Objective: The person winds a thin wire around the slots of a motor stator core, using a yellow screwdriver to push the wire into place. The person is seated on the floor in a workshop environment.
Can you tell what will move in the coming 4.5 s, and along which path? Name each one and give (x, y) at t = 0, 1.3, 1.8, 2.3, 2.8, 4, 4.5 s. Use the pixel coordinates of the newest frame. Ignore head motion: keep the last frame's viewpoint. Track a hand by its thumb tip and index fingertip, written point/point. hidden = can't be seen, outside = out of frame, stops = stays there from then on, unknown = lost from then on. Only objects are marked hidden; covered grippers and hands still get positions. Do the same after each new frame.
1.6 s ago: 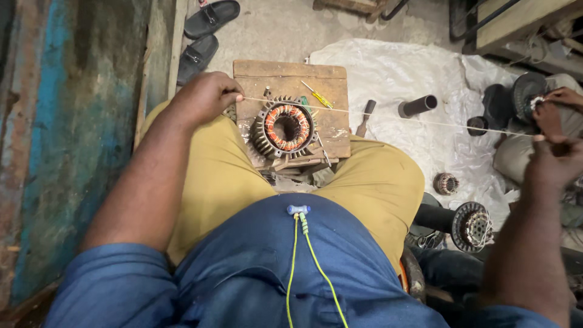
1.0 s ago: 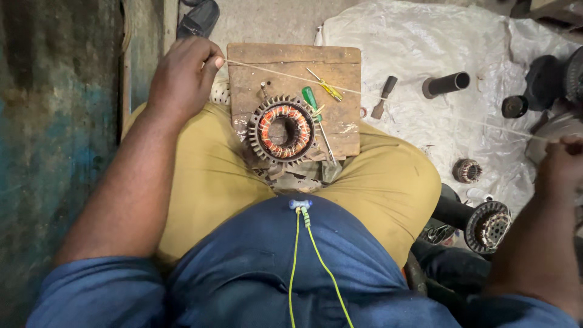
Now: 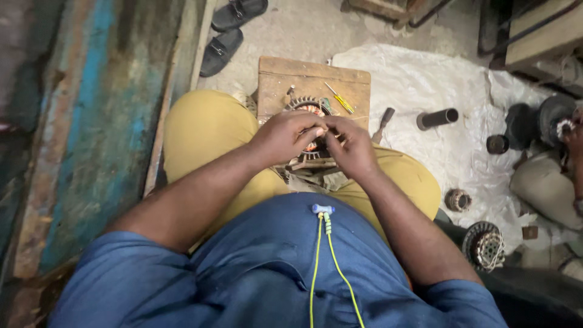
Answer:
thin white binding thread: (326, 130) (323, 114) (331, 110) (313, 117) (305, 115) (305, 119) (303, 124)
left hand: (319, 131)/(324, 125) (316, 116)/(317, 109) (304, 106)/(300, 103) (301, 107)/(296, 103) (300, 107)/(295, 107) (294, 95)/(290, 95) (292, 93)/(287, 93)
right hand: (326, 132)/(322, 118) (324, 135)/(331, 113) (353, 117)/(356, 115) (324, 150)/(331, 128) (312, 134)/(310, 122) (320, 143)/(319, 135) (321, 142)/(319, 141)

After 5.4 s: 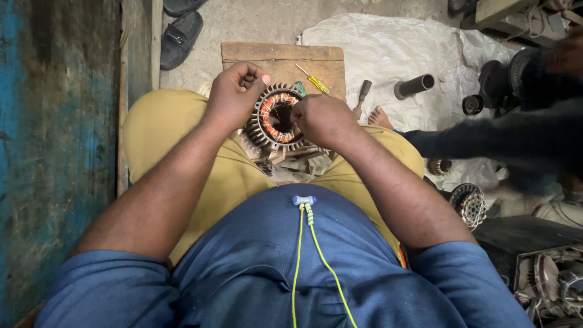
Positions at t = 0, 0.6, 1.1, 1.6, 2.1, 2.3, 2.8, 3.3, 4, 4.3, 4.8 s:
right hand: (302, 121)/(297, 121) (288, 122)/(288, 118) (290, 120)/(292, 121) (283, 120)/(288, 118) (276, 117)/(283, 117) (277, 118)/(282, 116) (277, 116)/(282, 112) (274, 117)/(278, 115) (276, 114)/(278, 113) (274, 106)/(277, 102) (276, 111)/(276, 108)

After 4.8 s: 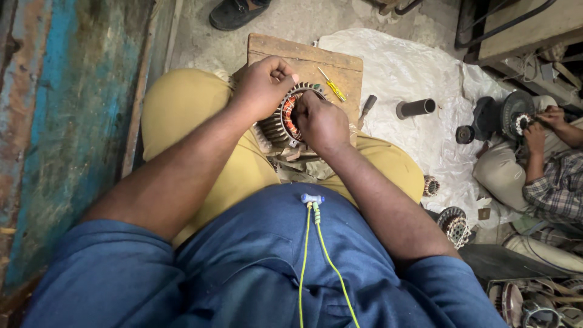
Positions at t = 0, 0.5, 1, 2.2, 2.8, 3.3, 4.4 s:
finned motor stator with copper windings: (291, 115) (293, 113) (292, 113) (292, 118) (296, 118) (300, 113) (306, 115)
left hand: (295, 79)/(289, 78) (289, 97)/(289, 86) (291, 91)/(290, 86) (295, 98)/(294, 92) (296, 91)/(299, 81) (301, 77)/(297, 71) (308, 99)/(314, 92)
right hand: (302, 110)/(303, 107) (305, 104)/(305, 105) (302, 100)/(306, 102) (299, 104)/(309, 98) (302, 107)/(308, 104) (302, 111)/(310, 96) (402, 110)/(394, 107)

